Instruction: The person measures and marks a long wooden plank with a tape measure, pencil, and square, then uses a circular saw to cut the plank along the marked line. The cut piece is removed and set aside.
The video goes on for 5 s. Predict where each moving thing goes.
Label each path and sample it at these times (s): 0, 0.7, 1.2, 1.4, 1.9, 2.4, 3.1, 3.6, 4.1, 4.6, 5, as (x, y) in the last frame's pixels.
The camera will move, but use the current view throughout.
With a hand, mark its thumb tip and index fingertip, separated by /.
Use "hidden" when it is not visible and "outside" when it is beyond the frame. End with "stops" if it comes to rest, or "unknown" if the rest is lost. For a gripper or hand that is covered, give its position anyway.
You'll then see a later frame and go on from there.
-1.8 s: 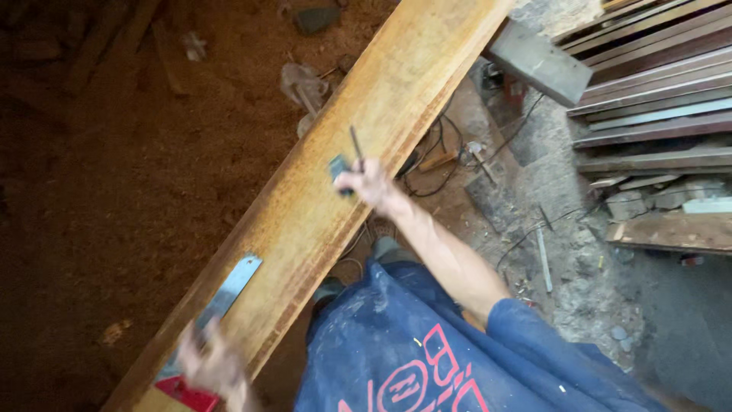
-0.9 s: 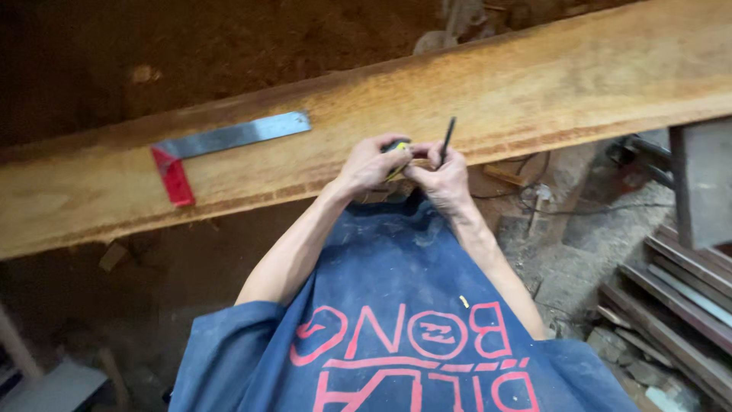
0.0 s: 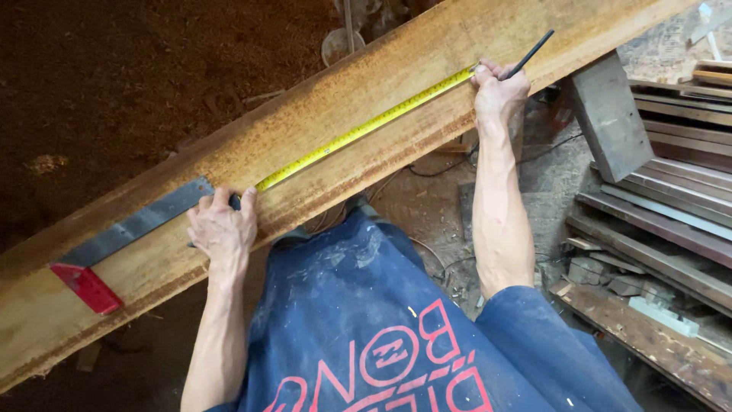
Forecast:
black and yellow tape measure: (234, 204) (238, 203) (222, 211) (216, 217) (209, 216) (194, 224) (195, 225) (192, 226) (228, 264) (134, 313) (37, 333)
black pencil: (527, 56) (539, 48) (524, 54) (439, 71) (254, 156) (270, 140) (254, 159) (253, 158) (263, 151) (237, 149) (123, 217)
left hand: (253, 194)/(235, 197) (254, 193)/(235, 199) (238, 194)/(220, 203) (238, 192)/(220, 200) (238, 194)/(215, 204) (219, 204)/(193, 214) (209, 200)/(200, 206) (213, 202)/(204, 215) (243, 230)/(228, 234) (130, 279)/(109, 290) (112, 260)/(72, 260)
right hand: (481, 68)/(497, 72) (491, 61)/(500, 66) (497, 49)/(509, 55) (422, 83)/(409, 93) (265, 180)/(274, 175) (269, 171)/(284, 160) (235, 187)/(234, 179) (236, 186)/(234, 181) (231, 170)/(231, 164) (228, 177)/(238, 177) (147, 238)/(152, 212)

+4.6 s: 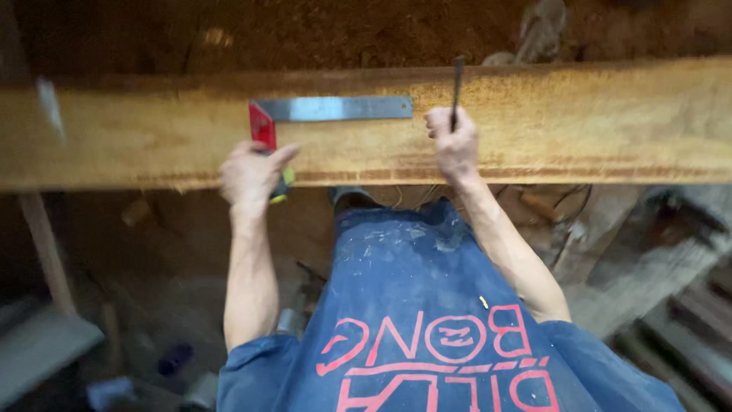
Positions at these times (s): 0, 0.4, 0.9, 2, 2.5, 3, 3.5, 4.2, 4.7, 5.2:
try square with red handle: (307, 112) (299, 115) (407, 106) (401, 99) (400, 109) (398, 98) (465, 87) (500, 143) stops
black and yellow tape measure: (276, 183) (203, 153) (203, 153) (203, 153) (203, 153) (203, 153) (199, 157) (194, 162) (217, 175) (162, 150)
black pencil: (456, 92) (317, 100) (480, 188) (430, 109) (423, 197) (426, 110) (457, 236) (373, 191) (266, 159) (442, 163)
left hand: (294, 153)/(263, 154) (276, 132)/(248, 114) (391, 73)/(401, 48) (388, 72)/(395, 53) (388, 71)/(396, 51) (388, 68)/(396, 50) (427, 57)/(427, 41) (218, 171)/(194, 136) (228, 194)/(232, 169) (182, 153)/(174, 146)
right hand: (436, 110)/(432, 117) (321, 128)/(341, 108) (462, 182)/(451, 185) (419, 92)/(423, 88) (416, 181)/(418, 180) (418, 99)/(415, 102) (441, 210)/(443, 209) (352, 204)/(357, 197) (246, 186)/(254, 175) (412, 150)/(419, 151)

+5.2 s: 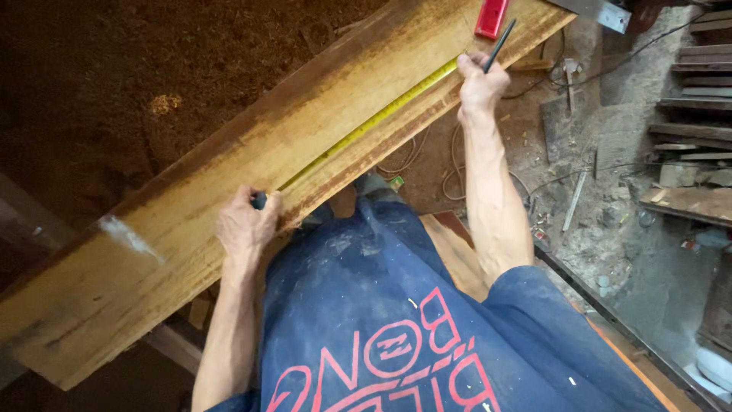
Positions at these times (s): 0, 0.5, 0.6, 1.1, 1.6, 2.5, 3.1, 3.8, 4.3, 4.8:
try square with red handle: (549, 6) (549, 6) (549, 6) (549, 6) (549, 6) (549, 6) (549, 6) outside (400, 58) (209, 180)
black and yellow tape measure: (258, 203) (297, 186) (298, 184) (234, 235) (229, 238) (230, 238) (232, 235) (364, 153) (351, 150) (336, 147)
black pencil: (499, 46) (504, 38) (504, 37) (451, 49) (391, 63) (276, 173) (276, 178) hidden hidden (345, 184)
left hand: (275, 195)/(258, 196) (308, 179)/(293, 189) (309, 178)/(293, 188) (248, 216)/(233, 227) (251, 209)/(236, 221) (250, 210)/(239, 221) (255, 212)/(243, 223) (368, 114)/(328, 118) (374, 114)/(360, 99) (152, 147)/(148, 139)
right hand: (461, 55)/(467, 52) (476, 54)/(478, 51) (475, 54)/(478, 49) (485, 42)/(494, 39) (379, 94)/(373, 104) (257, 199)/(259, 196) (256, 201)/(258, 198) (478, 2)/outside (375, 120)/(401, 114) (315, 199)/(322, 209)

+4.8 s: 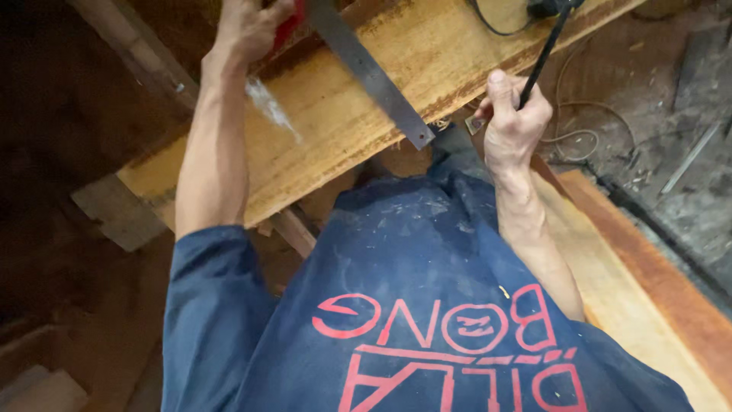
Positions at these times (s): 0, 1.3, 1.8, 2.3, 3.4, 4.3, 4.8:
try square with red handle: (349, 51) (367, 51) (367, 49) (372, 58) outside outside outside
black and yellow tape measure: (554, 6) (554, 6) (554, 6) (554, 6) (600, 58) (436, 123) (448, 53)
black pencil: (544, 55) (415, 45) (443, 135) (408, 50) outside (415, 108) (427, 54)
left hand: (293, 0)/outside (332, 10)/outside (334, 7)/outside (333, 4)/(324, 4) (428, 36)/(388, 51) (413, 115)/(420, 114) (259, 148)/(259, 148)
right hand: (498, 73)/(495, 91) (391, 35)/(391, 26) (425, 126)/(425, 121) (386, 44)/(387, 43) (635, 29)/(585, 27) (433, 142)/(430, 102) (450, 68)/(449, 45)

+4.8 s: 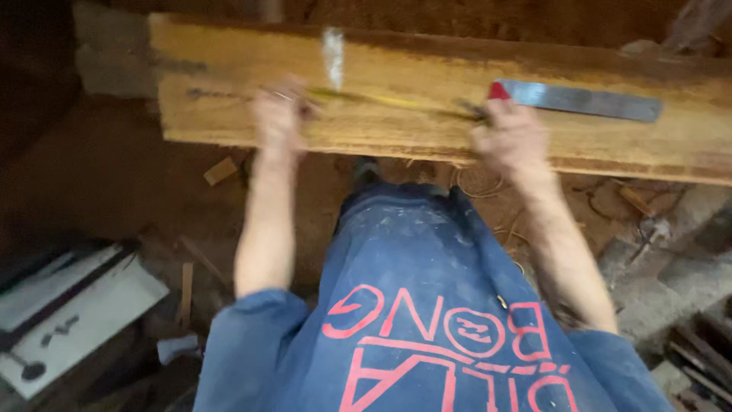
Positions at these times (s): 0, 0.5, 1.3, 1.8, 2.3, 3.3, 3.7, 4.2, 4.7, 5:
try square with red handle: (555, 100) (555, 100) (555, 100) (555, 100) (558, 110) outside outside outside outside outside
black and yellow tape measure: (489, 117) (492, 88) (490, 79) (499, 122) (530, 225) (699, 338) outside outside (720, 293) (707, 285)
black pencil: (471, 110) (460, 79) (458, 69) (481, 99) (568, 221) (719, 328) outside (729, 280) outside hidden
left hand: (297, 84)/(294, 85) (312, 90)/(284, 80) (353, 97)/(335, 70) (468, 133)/(462, 101) (492, 121)/(484, 111) (718, 322)/(720, 312) outside outside outside outside
right hand: (481, 130)/(490, 115) (473, 93)/(480, 86) (478, 83)/(481, 68) (487, 114)/(492, 109) (560, 215)/(545, 205) (710, 325)/(702, 313) outside (727, 290)/(720, 290) outside outside

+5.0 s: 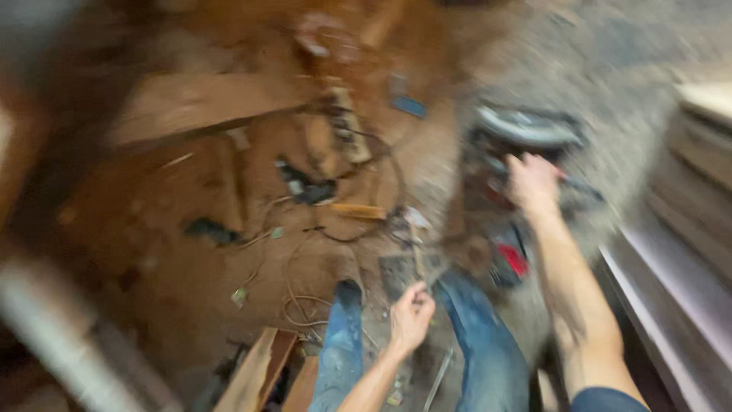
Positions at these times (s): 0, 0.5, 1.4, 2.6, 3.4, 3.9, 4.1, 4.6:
red and grey circular saw: (526, 154) (486, 241) outside (95, 295) (61, 279) (52, 264) (44, 264) (30, 240)
long wooden plank: (21, 293) (21, 293) (104, 203) (13, 201) outside stops
left hand: (430, 303)/(424, 285) (300, 365)/(299, 356) outside/(57, 292) (26, 246)/outside outside (7, 250)/outside (9, 244)/outside outside
right hand: (515, 187)/(515, 164) (472, 266)/(471, 254) outside outside outside outside outside outside

